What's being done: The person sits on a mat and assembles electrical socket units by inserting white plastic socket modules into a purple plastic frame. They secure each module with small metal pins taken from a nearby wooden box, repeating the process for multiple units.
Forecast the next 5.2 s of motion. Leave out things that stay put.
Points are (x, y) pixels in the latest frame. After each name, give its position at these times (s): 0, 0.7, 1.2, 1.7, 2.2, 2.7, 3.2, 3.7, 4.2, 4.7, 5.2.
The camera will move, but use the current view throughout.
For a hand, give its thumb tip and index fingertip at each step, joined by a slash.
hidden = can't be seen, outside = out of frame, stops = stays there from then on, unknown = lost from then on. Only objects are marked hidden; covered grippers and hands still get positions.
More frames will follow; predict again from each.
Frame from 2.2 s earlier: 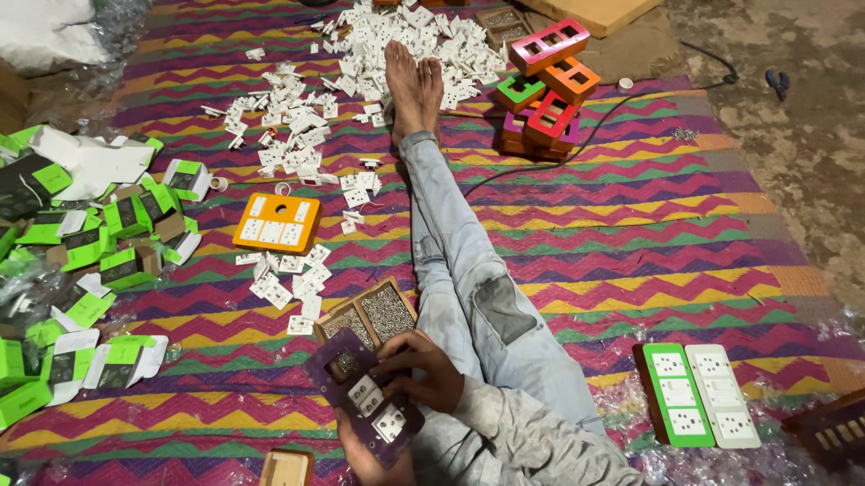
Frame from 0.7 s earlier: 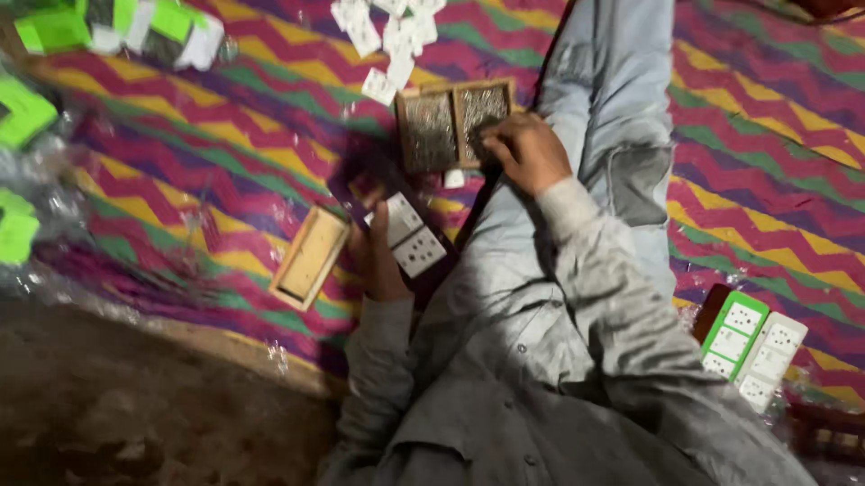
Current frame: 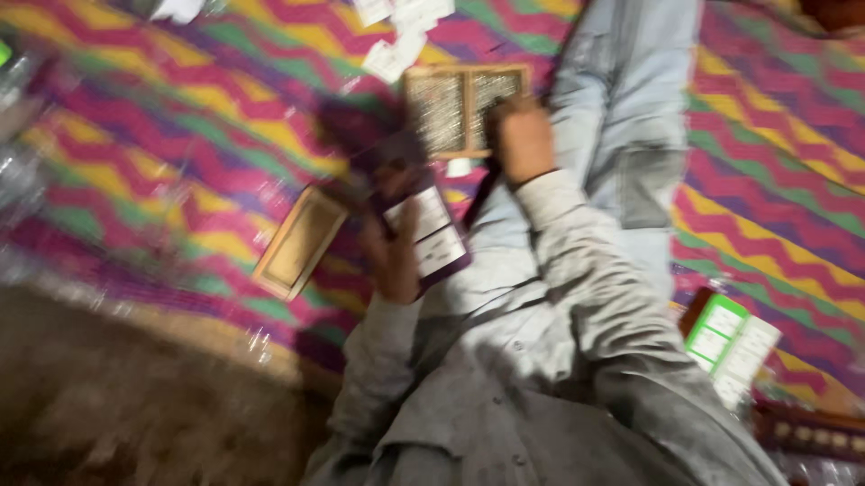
purple socket frame with white modules: (409, 205) (398, 204) (434, 216) (458, 214) (456, 211) (442, 219) (430, 195) (475, 200) (476, 208) (477, 218) (480, 232)
left hand: (409, 207)/(399, 188) (395, 194)/(393, 171) (436, 202)/(430, 176) (463, 207)/(457, 184) (459, 209)/(452, 185) (452, 215)/(444, 186) (447, 198)/(386, 175) (486, 224)/(485, 184) (490, 234)/(486, 181) (489, 251)/(478, 201) (490, 260)/(475, 209)
right hand: (494, 125)/(491, 124) (491, 122)/(489, 116) (486, 171)/(484, 159) (496, 199)/(500, 192) (477, 214)/(483, 205) (458, 215)/(468, 191) (458, 207)/(454, 189) (505, 176)/(496, 177) (502, 182)/(498, 188) (503, 184)/(496, 188) (504, 177)/(488, 198)

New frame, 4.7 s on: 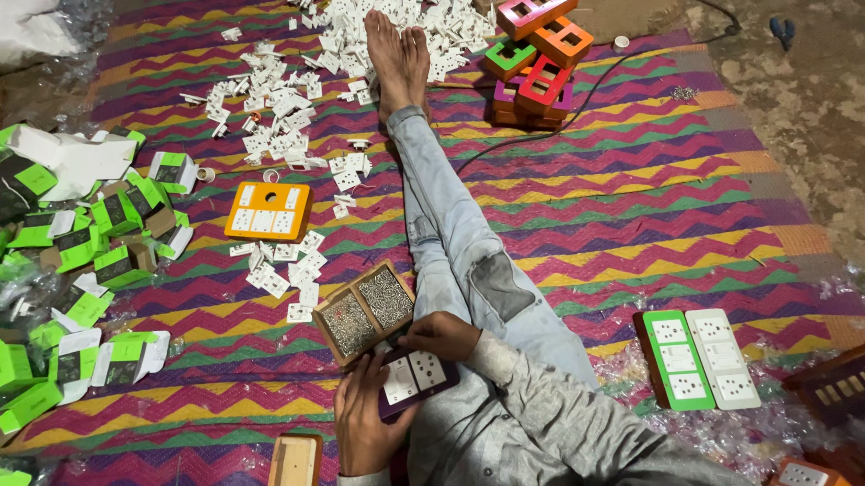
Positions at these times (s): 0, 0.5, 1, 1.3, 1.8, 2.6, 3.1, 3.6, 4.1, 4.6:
purple socket frame with white modules: (397, 379) (398, 390) (338, 385) (321, 405) (322, 400) (336, 392) (351, 383) (439, 346) stops
left hand: (418, 399)/(383, 368) (421, 406)/(384, 375) (344, 423)/(337, 399) (303, 451)/(330, 395) (302, 431)/(323, 393) (306, 411)/(329, 368) (320, 398)/(349, 354) (414, 351)/(436, 332) stops
right hand: (403, 344)/(406, 348) (401, 338)/(408, 358) (381, 323)/(377, 315) (355, 318)/(357, 313) (350, 336)/(357, 333) (357, 332)/(358, 327) (396, 338)/(390, 337) (455, 339)/(452, 330) stops

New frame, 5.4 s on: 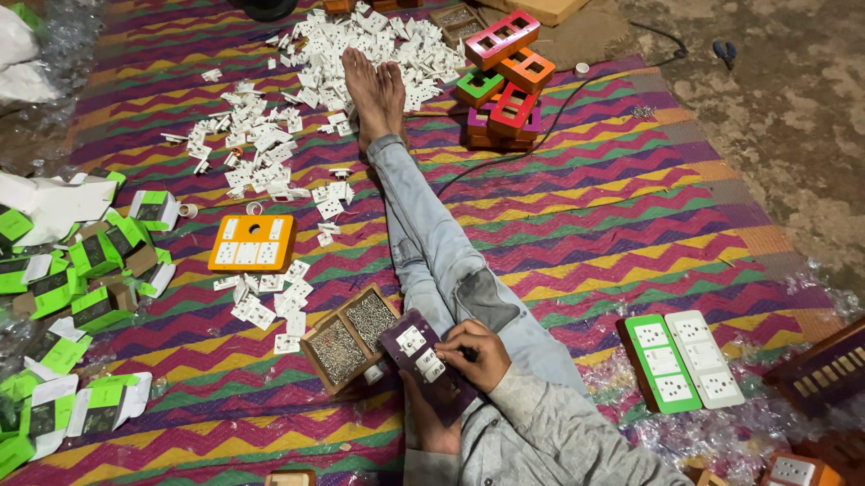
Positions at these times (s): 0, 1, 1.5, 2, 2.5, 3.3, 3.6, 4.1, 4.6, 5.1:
left hand: (403, 371)/(429, 351) (399, 374)/(433, 346) (401, 377)/(433, 347) (407, 375)/(441, 346) (407, 377)/(437, 347) (413, 383)/(438, 355) (425, 390)/(431, 359) (429, 392)/(435, 368) (428, 395)/(433, 364) (425, 393)/(429, 359)

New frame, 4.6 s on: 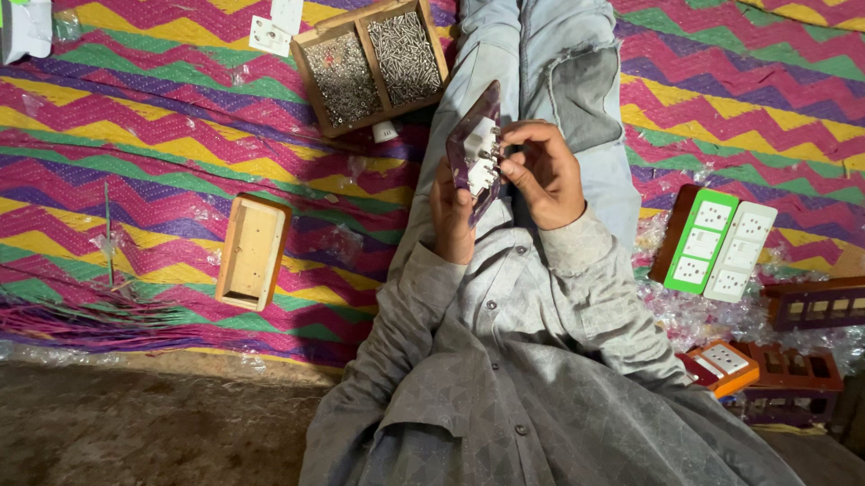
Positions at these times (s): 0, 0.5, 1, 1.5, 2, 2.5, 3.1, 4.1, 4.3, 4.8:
left hand: (462, 199)/(472, 157) (459, 195)/(469, 147) (457, 190)/(471, 148) (458, 192)/(470, 147) (457, 189)/(473, 152) (457, 192)/(471, 151) (455, 192)/(467, 148) (453, 191)/(467, 150) (453, 189)/(467, 150) (444, 180)/(470, 152)

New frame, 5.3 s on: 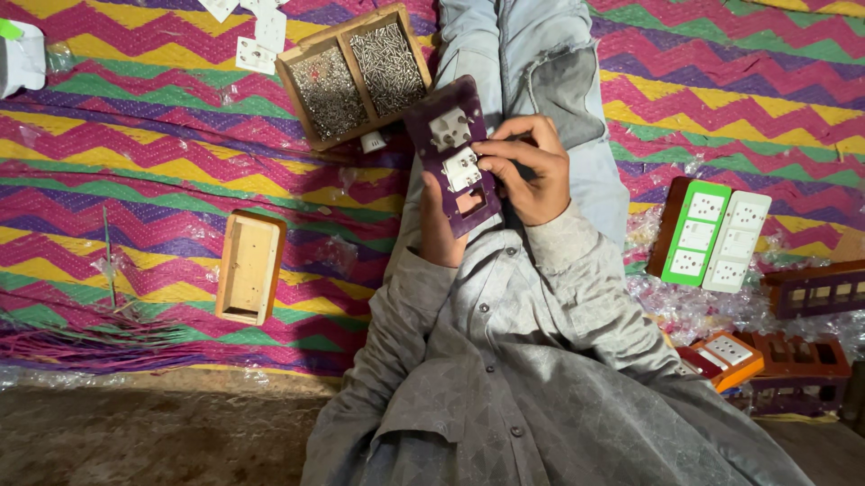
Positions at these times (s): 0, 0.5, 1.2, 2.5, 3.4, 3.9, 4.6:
purple socket frame with white modules: (456, 158) (455, 159) (441, 153) (450, 156) (436, 153) stops
left hand: (419, 178)/(457, 145) (419, 175)/(460, 146) (407, 167)/(455, 138) (416, 172)/(456, 140) (398, 165)/(448, 134) (412, 171)/(459, 144) (408, 168)/(456, 140)
right hand: (481, 163)/(480, 145) (491, 155)/(491, 143) (479, 165)/(481, 152) (482, 166)/(485, 156) (469, 176)/(479, 156) (476, 168)/(482, 156) (477, 167)/(475, 154)

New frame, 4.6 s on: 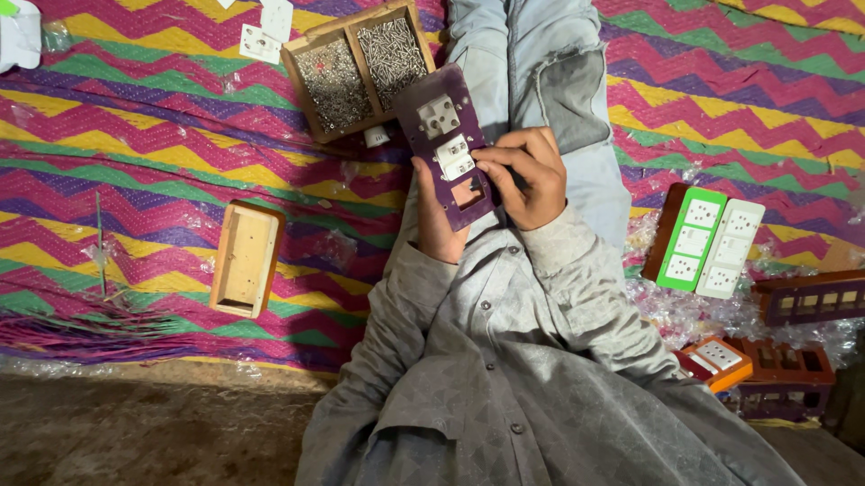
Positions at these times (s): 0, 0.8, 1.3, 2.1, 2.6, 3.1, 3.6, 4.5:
purple socket frame with white modules: (447, 150) (439, 149) (441, 148) (444, 148) (448, 149) (446, 151) (447, 150) (513, 136)
left hand: (412, 164)/(460, 138) (399, 158)/(461, 136) (403, 162)/(458, 136) (407, 158)/(464, 132) (409, 158)/(464, 134) (408, 159)/(464, 136) (408, 159)/(465, 135) (476, 178)/(454, 140)
right hand: (483, 165)/(481, 152) (467, 189)/(475, 163) (466, 188)/(485, 158) (467, 185)/(487, 134) (470, 185)/(477, 135) (471, 186)/(479, 142) (471, 182)/(479, 155) (550, 122)/(518, 122)

